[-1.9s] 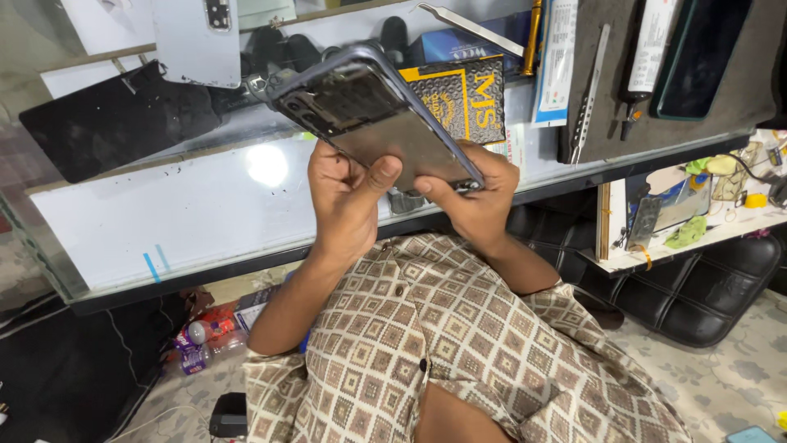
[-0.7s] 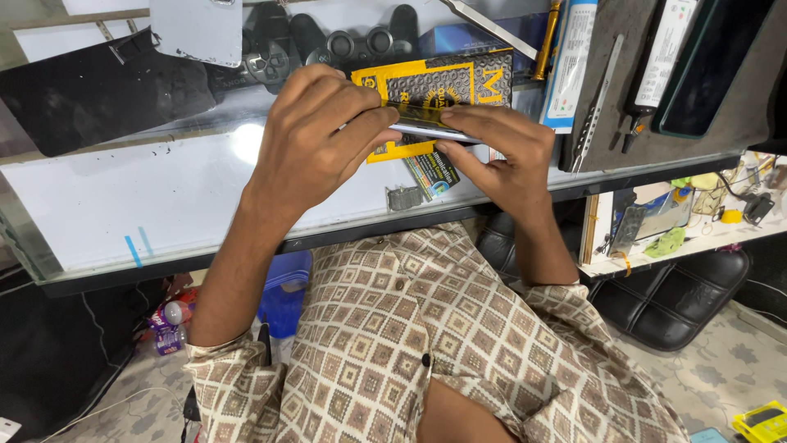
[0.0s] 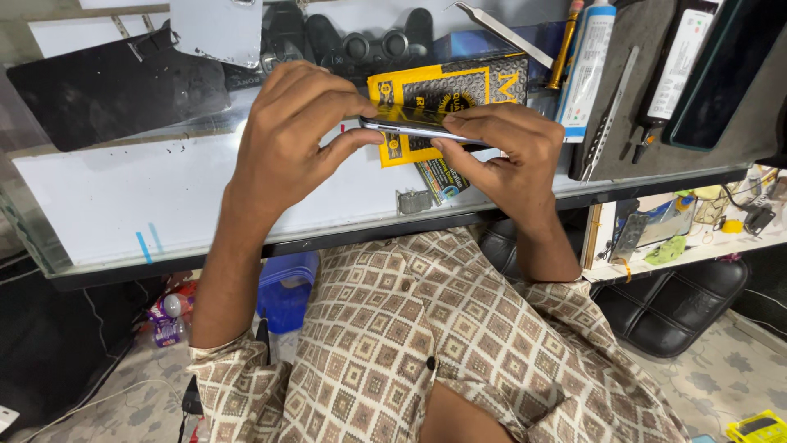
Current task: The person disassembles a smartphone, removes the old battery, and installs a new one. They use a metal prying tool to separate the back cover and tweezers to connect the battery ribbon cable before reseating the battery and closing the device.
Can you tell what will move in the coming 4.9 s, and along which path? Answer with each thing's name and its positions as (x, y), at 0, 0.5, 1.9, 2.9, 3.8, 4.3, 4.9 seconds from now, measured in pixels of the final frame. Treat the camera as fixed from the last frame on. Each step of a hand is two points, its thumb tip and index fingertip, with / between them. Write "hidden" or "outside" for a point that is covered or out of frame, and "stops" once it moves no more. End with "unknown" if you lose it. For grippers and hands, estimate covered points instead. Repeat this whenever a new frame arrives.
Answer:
smartphone with back cover removed: (424, 127) (424, 125) (429, 131) (447, 133) (461, 136) (464, 135) (499, 172)
left hand: (383, 143)/(365, 112) (379, 131)/(370, 113) (419, 145)/(418, 124) (446, 145)/(437, 121) (451, 143)/(445, 130) (448, 141)/(451, 123) (480, 194)/(464, 147)
right hand: (439, 140)/(452, 123) (439, 139)/(454, 125) (439, 141)/(457, 132) (462, 144)/(479, 129) (489, 154)/(507, 139) (489, 153)/(511, 131) (495, 171)/(500, 154)

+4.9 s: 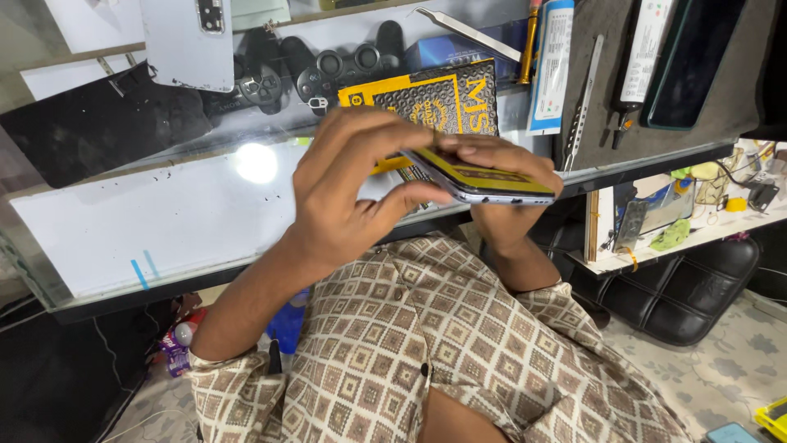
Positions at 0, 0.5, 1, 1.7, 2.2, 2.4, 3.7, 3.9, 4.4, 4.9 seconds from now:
smartphone with back cover removed: (467, 170) (450, 154) (445, 147) (458, 153) (450, 153) (457, 161) (536, 201) (541, 192) (482, 171) (429, 147)
left hand: (446, 193)/(424, 149) (441, 198)/(434, 181) (432, 182)/(426, 161) (430, 179)/(425, 163) (422, 167)/(414, 136) (419, 169)/(425, 153) (476, 239)/(463, 207) (490, 232)/(477, 201) (446, 183)/(438, 158) (413, 190)/(414, 87)
right hand: (467, 169)/(470, 152) (459, 156)/(457, 139) (453, 146)/(454, 132) (464, 153)/(459, 135) (450, 156)/(451, 136) (450, 159)/(454, 141) (597, 190)/(589, 195) (610, 176)/(602, 181) (658, 189)/(522, 151) (465, 164)/(466, 138)

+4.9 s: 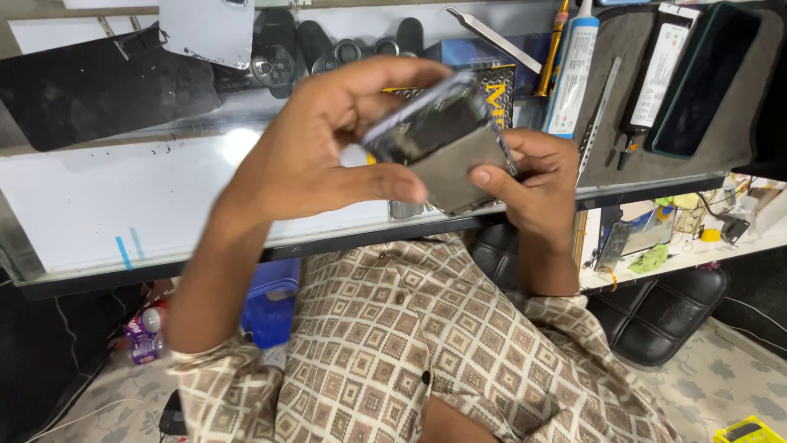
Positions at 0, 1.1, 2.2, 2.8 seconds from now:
smartphone with back cover removed: (443, 148) (423, 147) (456, 105) (510, 118)
left hand: (429, 190)/(439, 85) (411, 161)/(406, 134) (419, 185)/(411, 132) (404, 191)/(403, 162)
right hand: (473, 168)/(476, 142) (440, 174)/(439, 151) (460, 137)/(457, 119) (536, 138)/(551, 89)

